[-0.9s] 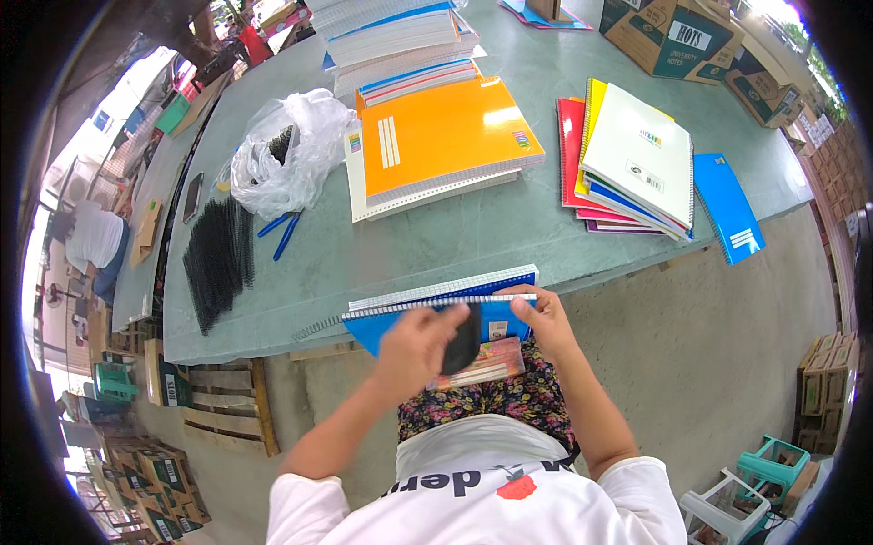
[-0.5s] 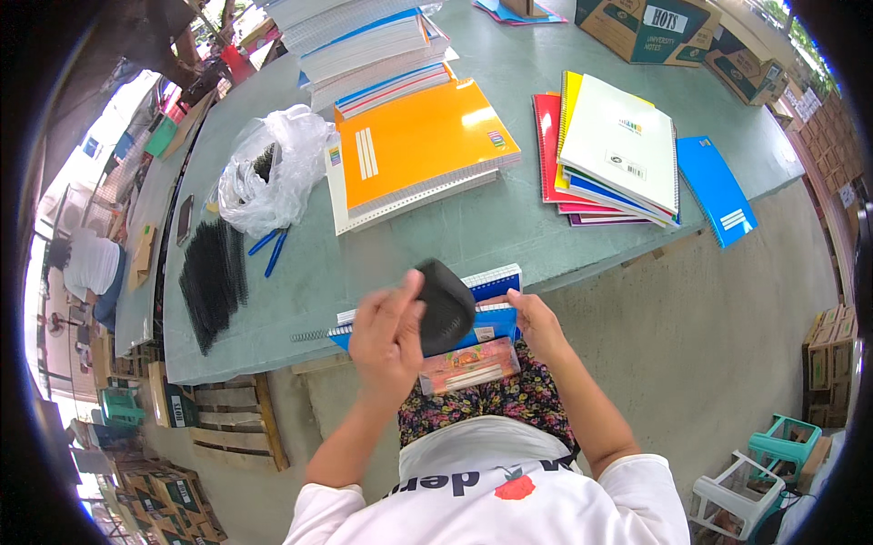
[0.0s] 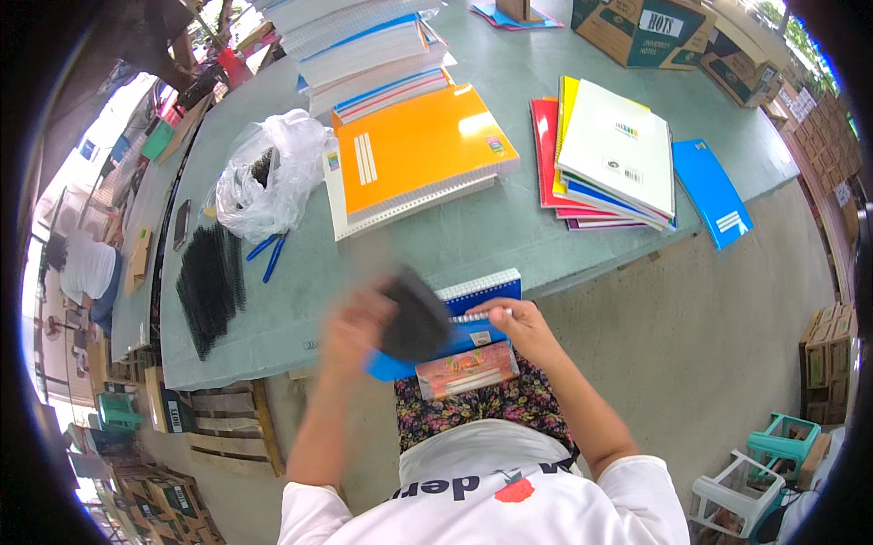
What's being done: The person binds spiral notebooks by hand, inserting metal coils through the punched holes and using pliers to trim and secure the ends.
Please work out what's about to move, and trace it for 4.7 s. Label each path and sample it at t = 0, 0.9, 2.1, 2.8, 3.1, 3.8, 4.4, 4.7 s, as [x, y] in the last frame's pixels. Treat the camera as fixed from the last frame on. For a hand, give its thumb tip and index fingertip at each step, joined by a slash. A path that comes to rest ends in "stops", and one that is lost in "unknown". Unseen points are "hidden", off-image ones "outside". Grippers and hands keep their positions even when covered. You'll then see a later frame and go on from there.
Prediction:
black rubber pad: [413, 316] [288, 291] stops
light blue spiral notebook: [447, 341] [389, 354] [428, 344] [416, 345] [419, 343] [432, 338] [425, 351] [448, 343]
blue-handled pliers: [270, 251] [270, 251] [288, 244] [331, 371] [357, 361] [358, 377] [324, 329] [221, 189]
left hand: [382, 308]/[384, 291] [490, 335]/[492, 319] [286, 282]/[276, 251] [334, 379]/[332, 358] [363, 386]/[368, 368] [361, 377]/[372, 372] [346, 341]/[344, 335] [236, 197]/[236, 202]
right hand: [491, 306]/[472, 314] [483, 339]/[482, 331] [513, 301]/[512, 287] [355, 342]/[350, 328] [362, 336]/[349, 322] [365, 336]/[365, 323] [364, 361]/[361, 351] [390, 369]/[388, 355]

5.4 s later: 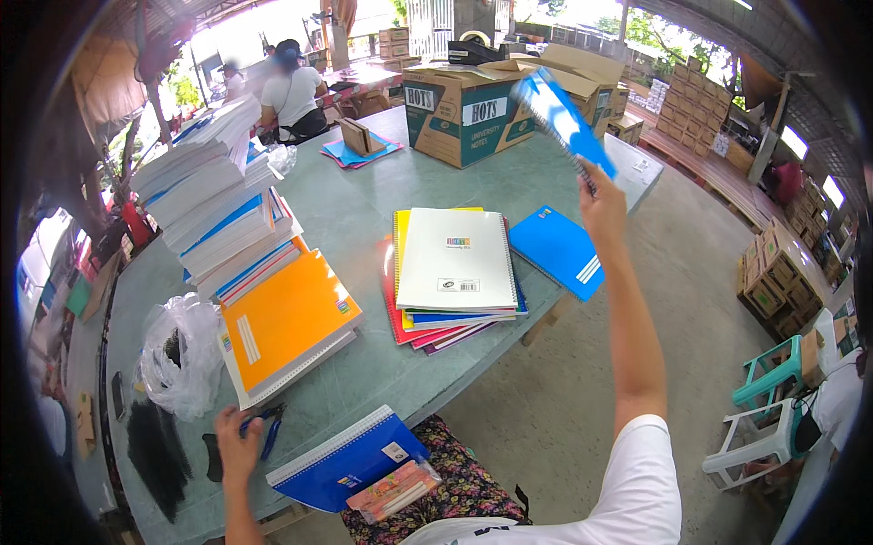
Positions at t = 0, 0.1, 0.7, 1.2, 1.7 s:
light blue spiral notebook: [565, 123] [570, 162] [547, 244] stops
left hand: [252, 425]/[240, 416] [211, 423]/[202, 417] [173, 454]/[170, 458] [175, 462]/[170, 468] [124, 460]/[132, 465]
right hand: [580, 183]/[582, 171] [569, 216]/[570, 205] [397, 304]/[384, 295] [274, 380]/[260, 378] [277, 377]/[259, 374]

